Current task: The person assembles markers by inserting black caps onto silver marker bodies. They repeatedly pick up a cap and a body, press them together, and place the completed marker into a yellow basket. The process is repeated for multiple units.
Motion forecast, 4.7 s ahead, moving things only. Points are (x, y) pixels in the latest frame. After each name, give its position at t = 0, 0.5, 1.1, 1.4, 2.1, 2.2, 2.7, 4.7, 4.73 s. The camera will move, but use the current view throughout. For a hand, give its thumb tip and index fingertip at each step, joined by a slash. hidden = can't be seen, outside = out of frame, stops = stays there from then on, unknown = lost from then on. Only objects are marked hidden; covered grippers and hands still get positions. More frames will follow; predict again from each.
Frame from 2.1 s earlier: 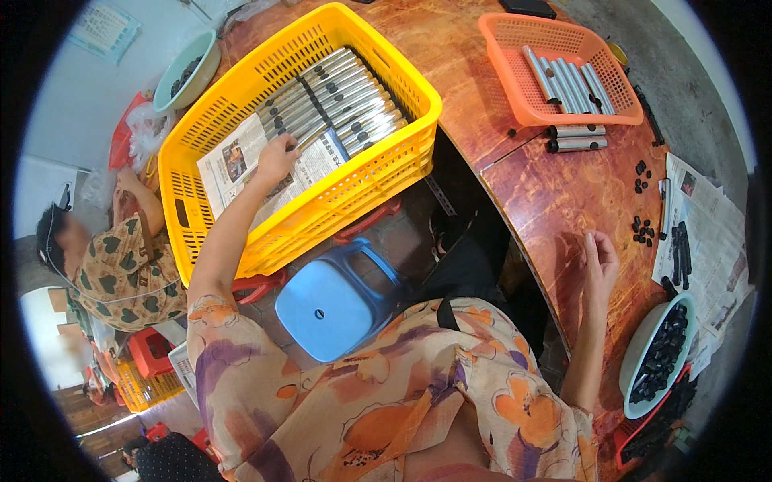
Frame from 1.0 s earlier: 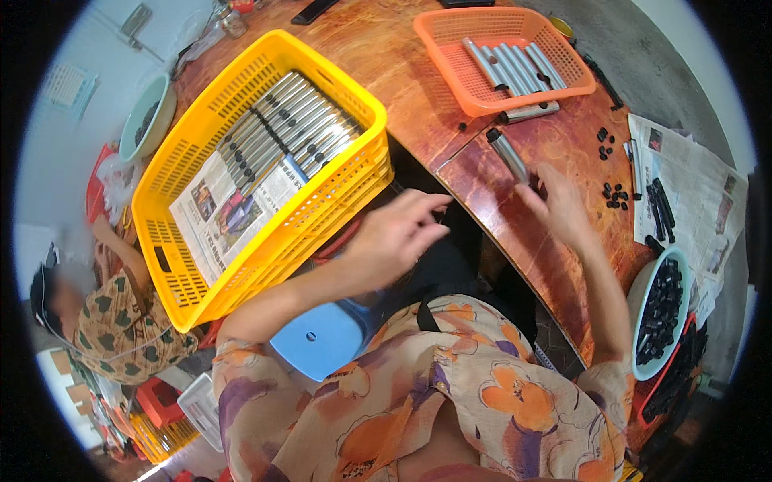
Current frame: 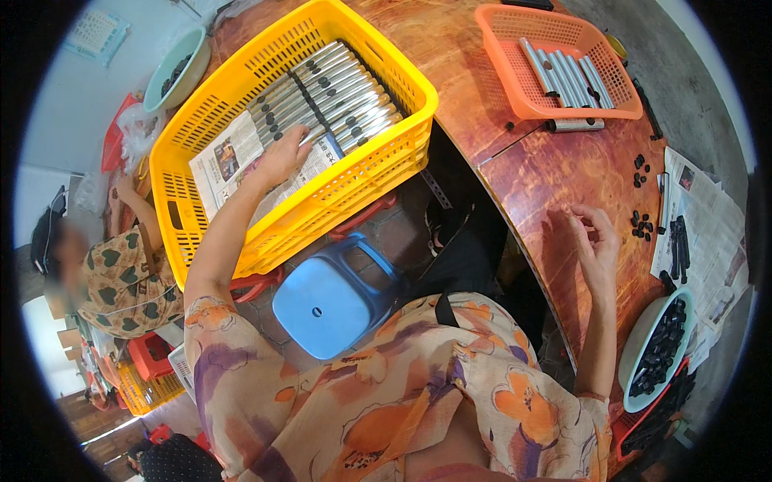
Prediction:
silver tube with black caps: (575, 124) (575, 124) (569, 135) (532, 167) (283, 134) (300, 144) (305, 150) hidden hidden
left hand: (308, 146)/(305, 133) (307, 147)/(310, 132) (329, 122)/(325, 97) (481, 242)/(481, 201) (288, 146)/(281, 138) (298, 159)/(291, 148) (312, 164)/(303, 149) (586, 254)/(587, 253) (581, 253)/(581, 251)
right hand: (576, 219)/(575, 210) (584, 190)/(585, 185) (580, 144)/(583, 131) (538, 197)/(548, 189) (551, 238)/(556, 226) (553, 241)/(558, 228) (553, 242)/(557, 230) (695, 239)/(692, 240) (686, 226)/(684, 228)

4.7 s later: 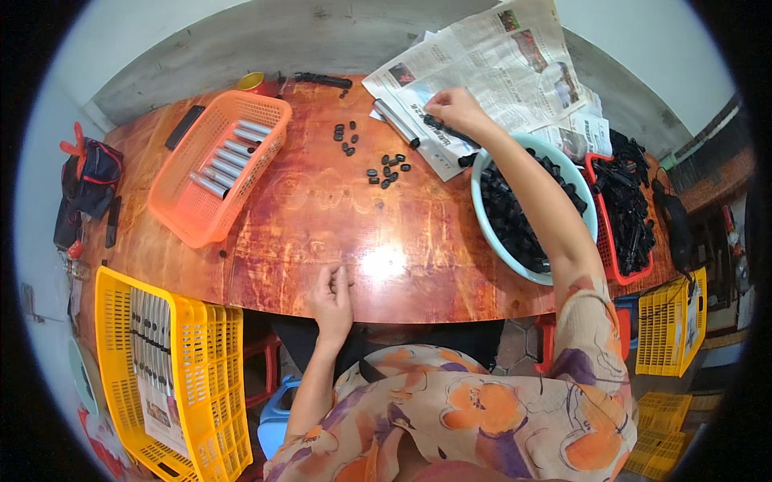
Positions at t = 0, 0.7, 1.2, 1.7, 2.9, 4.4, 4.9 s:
silver tube with black caps: (397, 123) (369, 142) (345, 235) (352, 251) (364, 282) (380, 277) (382, 276)
pronged metal cylinder tool: hidden hidden (541, 251) (541, 251) hidden (405, 243) (410, 247)
left hand: (343, 269)/(346, 266) (354, 265)/(355, 259) (351, 236)/(344, 213) (354, 247)/(357, 228) (347, 267)/(370, 271) (387, 280)/(383, 278) (390, 280)/(382, 279)
right hand: (425, 109)/(431, 111) (386, 149)/(385, 156) (377, 263)/(368, 234) (370, 289)/(366, 253) (535, 238)/(545, 233) (399, 193)/(408, 195) (403, 196)/(413, 195)

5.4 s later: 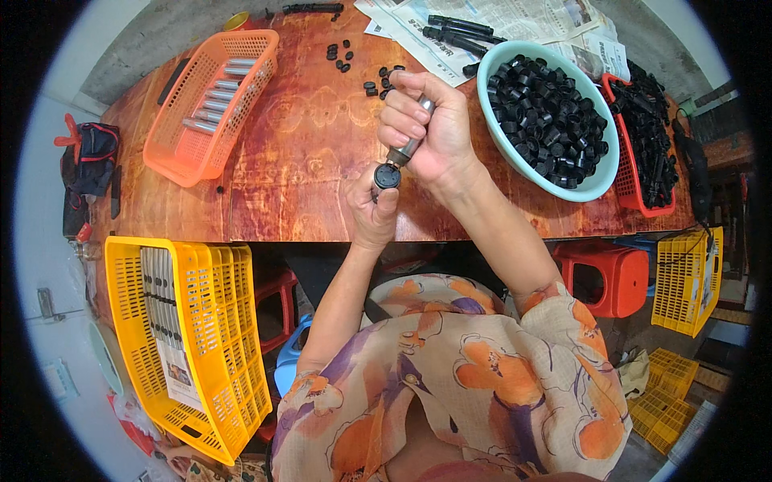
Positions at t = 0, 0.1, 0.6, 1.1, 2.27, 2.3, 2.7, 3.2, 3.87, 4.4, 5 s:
silver tube with black caps: (384, 184) (384, 184) (384, 184) (385, 185) (384, 172) (385, 171) (387, 169) (378, 167) (360, 172) (362, 187) (373, 201)
pronged metal cylinder tool: (411, 133) (412, 130) (411, 132) (406, 135) (401, 119) (402, 119) (405, 118) (404, 109) (415, 132) (422, 148) (432, 149)
left hand: (393, 187)/(389, 189) (394, 188)/(388, 189) (393, 187)/(388, 190) (394, 189)/(388, 188) (384, 176)/(395, 184) (382, 176)/(395, 184) (389, 172)/(393, 184) (381, 164)/(392, 179) (393, 163)/(389, 163) (400, 174)/(392, 171) (410, 182)/(398, 170)
right hand: (409, 77)/(421, 90) (409, 73)/(424, 93) (406, 75)/(408, 80) (389, 86)/(383, 80) (385, 80)/(365, 74) (385, 80)/(366, 75) (374, 85)/(362, 79) (404, 69)/(404, 64) (410, 86)/(422, 98) (416, 92)/(427, 108) (425, 88)/(440, 107)

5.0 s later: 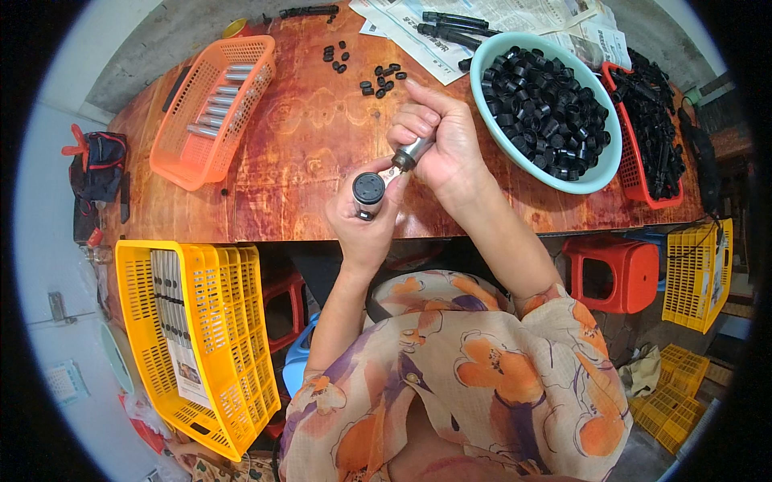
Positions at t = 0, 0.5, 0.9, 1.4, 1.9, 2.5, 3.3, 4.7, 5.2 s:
silver tube with black caps: (367, 199) (364, 199) (384, 188) (383, 188) (383, 193) (385, 195) (381, 187) (388, 196) (393, 183)
pronged metal cylinder tool: (416, 145) (404, 145) (421, 135) (414, 138) (414, 143) (412, 153) (401, 133) (369, 152) (393, 139)
left hand: (403, 179)/(391, 167) (390, 176)/(372, 158) (419, 183)/(406, 188) (417, 186)/(406, 182) (419, 189)/(409, 188) (416, 192)/(409, 187) (401, 177)/(400, 179) (417, 200)/(413, 177) (424, 197)/(412, 203)
right hand: (414, 84)/(429, 103) (406, 96)/(409, 107) (421, 69)/(440, 93) (406, 74)/(436, 96) (409, 77)/(433, 96) (408, 81)/(422, 79) (352, 114)/(367, 108) (325, 164)/(335, 160) (356, 90)/(358, 82)

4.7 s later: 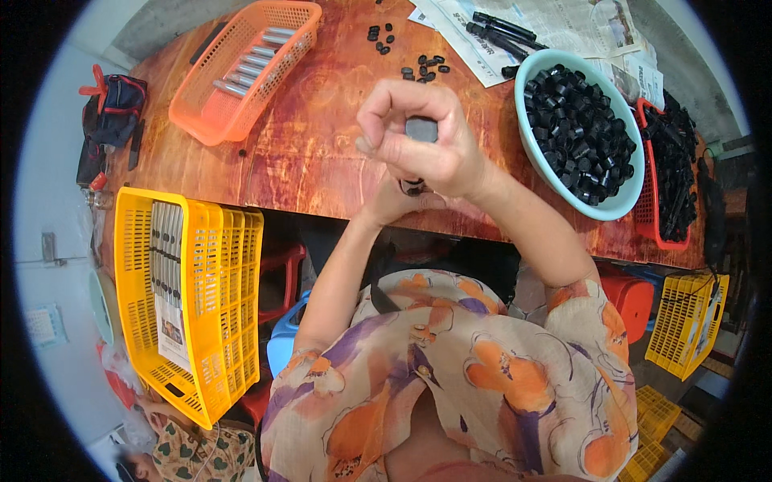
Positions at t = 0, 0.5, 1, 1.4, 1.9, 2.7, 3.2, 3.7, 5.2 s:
silver tube with black caps: (413, 187) (421, 174) (417, 198) (421, 204) (429, 210) (415, 177) stops
pronged metal cylinder tool: (420, 139) (441, 130) (476, 150) (486, 153) (495, 185) (506, 135) (457, 130) (461, 132) (464, 131)
left hand: (441, 196)/(441, 172) (449, 194)/(436, 197) (419, 210)/(431, 233) (411, 212)/(435, 242) (447, 231)/(437, 226) (449, 193)/(426, 200) (448, 193)/(427, 199) (452, 190)/(431, 195) (453, 187)/(448, 173)
right hand: (372, 141)/(383, 139) (414, 73)/(417, 66) (422, 157)/(416, 147) (438, 167)/(425, 157) (444, 172)/(418, 187) (510, 57)/(501, 90) (467, 60)/(472, 91) (474, 61)/(477, 92) (481, 61)/(478, 95)

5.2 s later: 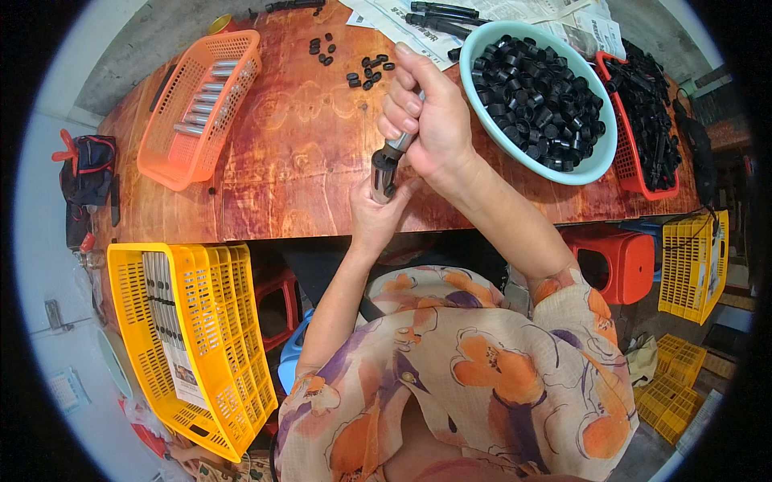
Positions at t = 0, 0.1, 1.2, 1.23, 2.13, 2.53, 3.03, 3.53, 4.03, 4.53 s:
silver tube with black caps: (382, 177) (383, 177) (392, 193) (392, 193) (406, 197) (414, 176) (397, 185) stops
pronged metal cylinder tool: (407, 125) (407, 125) (400, 126) (401, 125) (383, 162) (430, 135) (450, 138) (425, 133) (418, 132) (417, 132)
left hand: (417, 182)/(409, 169) (416, 182)/(410, 168) (409, 187)/(398, 185) (410, 188)/(400, 185) (431, 208)/(418, 204) (428, 190)/(421, 179) (398, 206)/(408, 212) (393, 205)/(407, 212) (393, 203)/(406, 214) (386, 201)/(407, 215)
right hand: (409, 50)/(414, 85) (406, 48)/(412, 86) (351, 96)/(363, 127) (352, 98)/(364, 129) (368, 98)/(398, 137) (439, 51)/(453, 98) (440, 65)/(456, 102) (419, 62)/(439, 92) (412, 64)/(432, 93) (407, 59)/(427, 92)

